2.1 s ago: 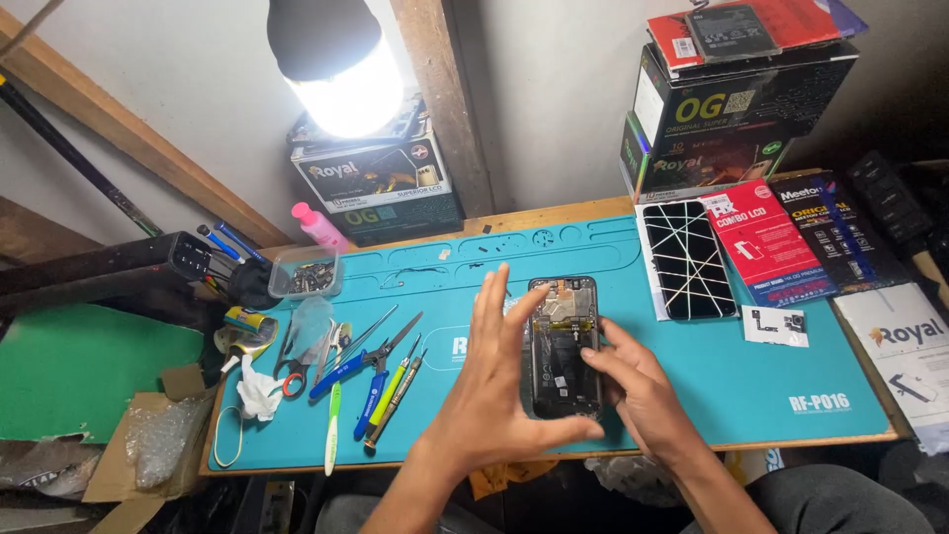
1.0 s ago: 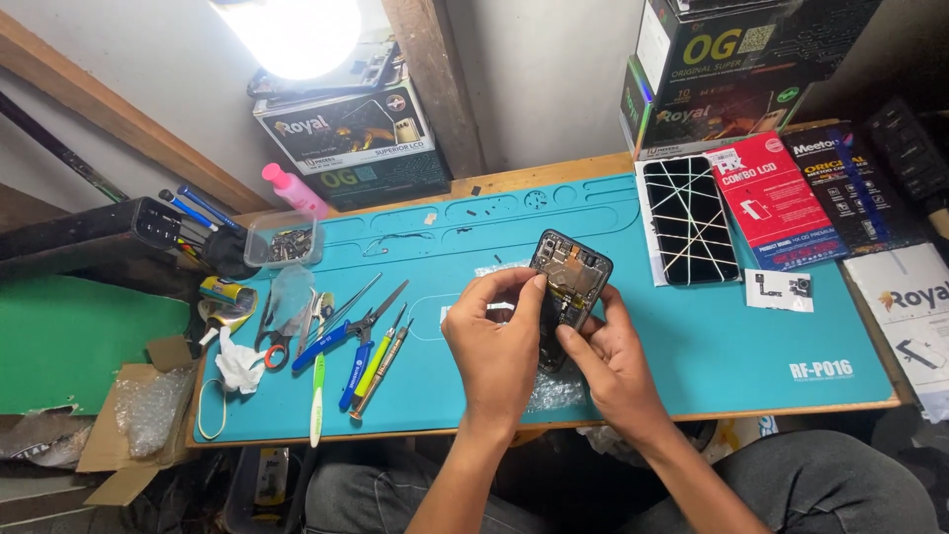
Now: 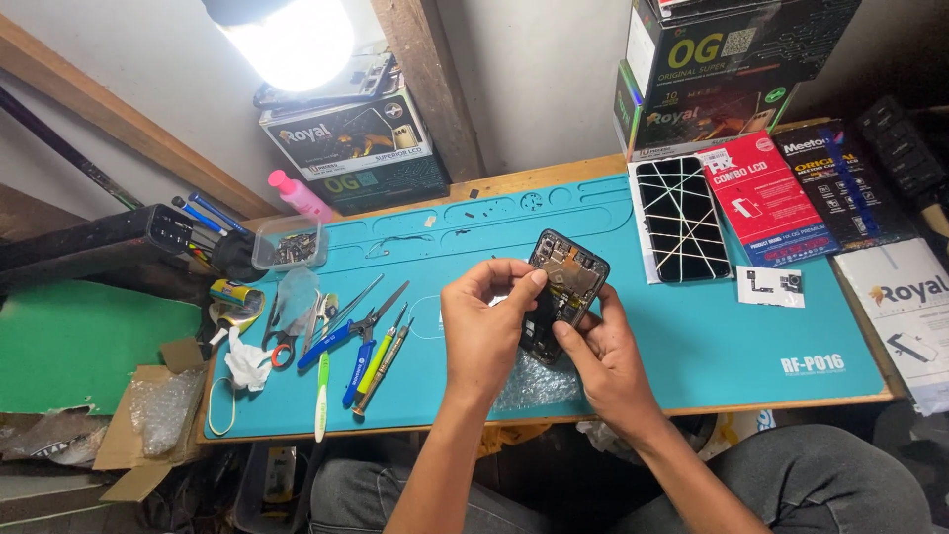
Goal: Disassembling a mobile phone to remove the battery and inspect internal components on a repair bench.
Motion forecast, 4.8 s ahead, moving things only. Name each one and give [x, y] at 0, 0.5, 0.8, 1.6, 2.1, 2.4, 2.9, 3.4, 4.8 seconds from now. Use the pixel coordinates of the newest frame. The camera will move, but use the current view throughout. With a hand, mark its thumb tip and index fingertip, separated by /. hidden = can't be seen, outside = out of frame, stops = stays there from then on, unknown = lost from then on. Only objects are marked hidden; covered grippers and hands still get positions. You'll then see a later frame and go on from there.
black phone battery with yellow edge: [550, 311] hidden hidden [560, 305] [565, 314] [564, 316] [561, 320] [568, 328] [563, 319]
left hand: [546, 277]/[535, 270] [575, 292]/[578, 286] [577, 292]/[572, 284] [655, 410]/[671, 385] [676, 527]/outside [523, 312]/[532, 290] [541, 297]/[538, 291] [565, 306]/[557, 303] [524, 309]/[537, 308]
right hand: [558, 322]/[565, 275] [569, 318]/[573, 274] [566, 319]/[571, 278] [600, 298]/[607, 262] [606, 291]/[573, 256] [614, 295]/[584, 265] [602, 303]/[582, 265] [599, 302]/[578, 262] [550, 332]/[555, 284]

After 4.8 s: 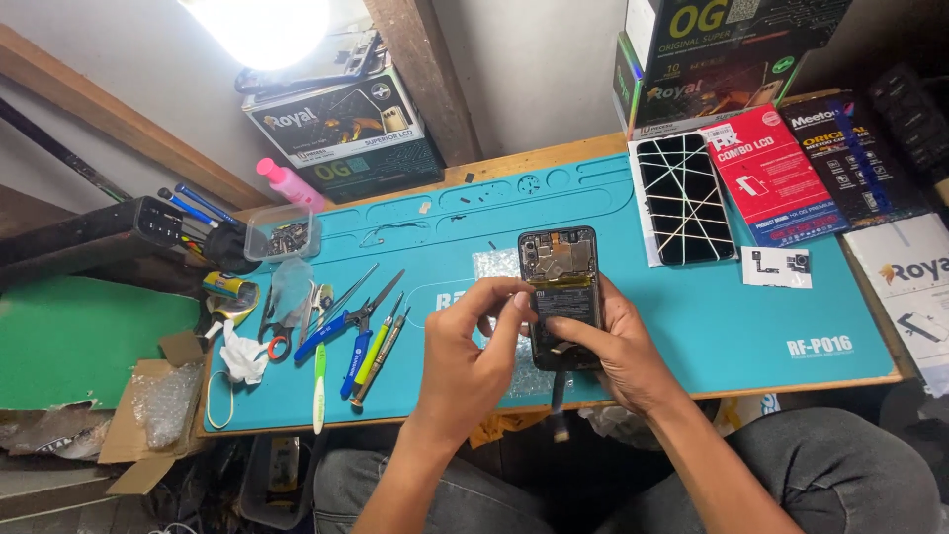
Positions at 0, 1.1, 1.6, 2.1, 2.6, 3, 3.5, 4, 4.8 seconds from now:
opened black smartphone: [562, 297] [558, 304] [560, 300] [557, 306] [556, 293] [566, 296] [585, 288] [627, 276] [590, 287]
black phone battery with yellow edge: [562, 309] [558, 319] [557, 316] [554, 320] [560, 332] [448, 306] [403, 349] [441, 325] [456, 308]
left hand: [521, 300]/[535, 298] [560, 359]/[533, 297] [558, 355]/[536, 292] [560, 357]/[536, 299] [561, 350]/[550, 318] [448, 305]/[441, 284] [416, 323]/[416, 300] [456, 307]/[443, 279] [446, 347]/[444, 339]
right hand: [549, 321]/[554, 272] [585, 279]/[549, 275] [589, 279]/[553, 278] [583, 284]/[552, 278] [593, 282]/[557, 277] [600, 262]/[537, 268] [619, 263]/[556, 246] [678, 254]/[606, 224] [561, 329]/[582, 260]

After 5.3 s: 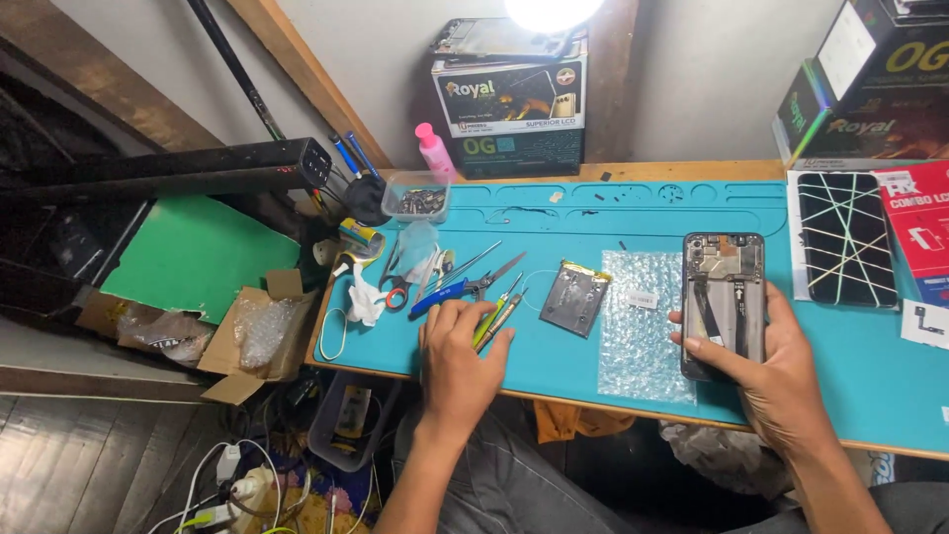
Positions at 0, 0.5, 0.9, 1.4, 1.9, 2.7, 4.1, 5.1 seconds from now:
opened black smartphone: [724, 306] [727, 305] [727, 305] [728, 305] [728, 304] [724, 302] [699, 308] [731, 292]
black phone battery with yellow edge: [574, 298] [580, 295] [576, 292] [404, 342] [396, 343] hidden [394, 348] [394, 348]
curved metal tweezers: hidden hidden hidden hidden hidden [437, 261] [628, 320] [670, 340]
left hand: [509, 331]/[496, 309] [591, 320]/[555, 279] [587, 318]/[546, 262] [418, 358]/[391, 337] [406, 326]/[405, 315] [432, 263]/[431, 262] [699, 359]/[647, 308] [692, 337]/[686, 338]
right hand: [689, 343]/[719, 273] [697, 338]/[724, 272] [703, 333]/[724, 270] [710, 327]/[726, 270] [712, 323]/[727, 270] [722, 322]/[726, 268] [709, 335]/[730, 268] [703, 339]/[774, 254]

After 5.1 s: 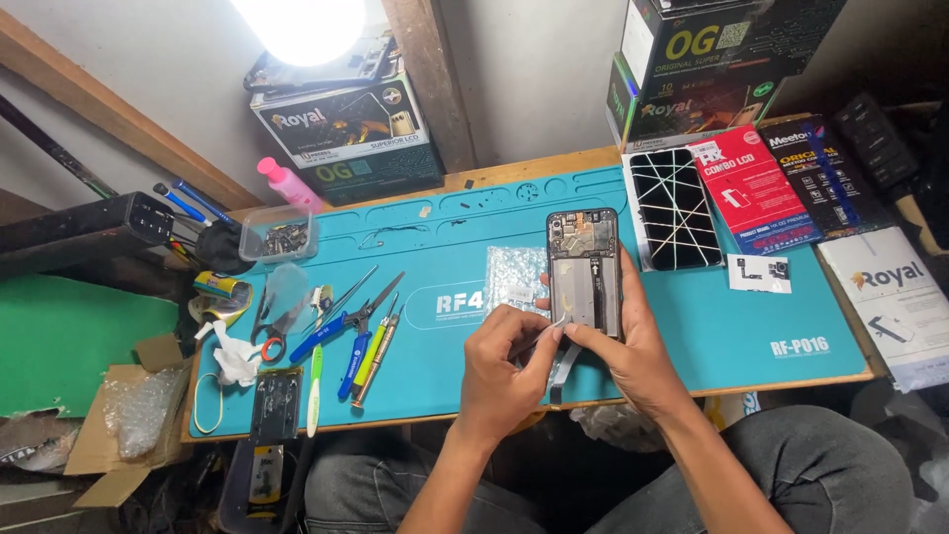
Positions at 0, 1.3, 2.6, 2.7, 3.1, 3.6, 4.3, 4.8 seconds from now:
curved metal tweezers: [540, 335] [536, 335] [522, 305] stops
left hand: [558, 329]/[553, 330] [554, 329]/[547, 337] [563, 308]/[552, 321] [553, 295]/[543, 329] [556, 308]/[551, 324] [558, 311]/[546, 318] [557, 317]/[553, 311] [554, 321]/[547, 315]
right hand: [567, 329]/[613, 236] [564, 320]/[594, 241] [572, 318]/[608, 243] [572, 319]/[609, 246] [573, 318]/[610, 243] [574, 317]/[610, 245] [574, 324]/[614, 245] [571, 328]/[603, 243]

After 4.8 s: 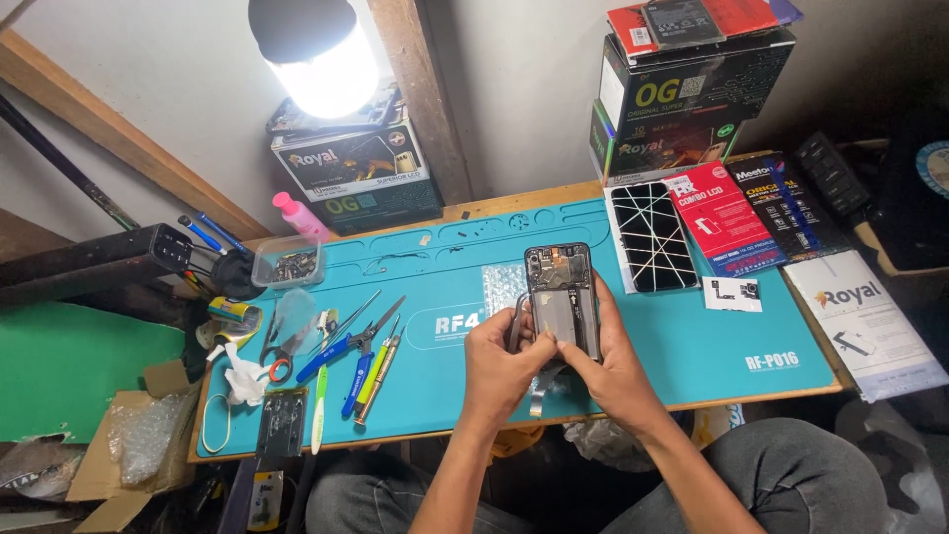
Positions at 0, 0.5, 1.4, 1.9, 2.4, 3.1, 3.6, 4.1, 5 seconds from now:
opened black smartphone: [564, 306] [562, 305] [585, 295] stops
curved metal tweezers: [516, 323] [515, 324] [538, 343] stops
right hand: [563, 343]/[590, 265] [562, 342]/[590, 265] [566, 335]/[615, 256] [571, 333]/[622, 255] [568, 335]/[622, 254] [568, 332]/[620, 252] [567, 333]/[617, 253] [569, 334]/[625, 253] [566, 334]/[605, 250]

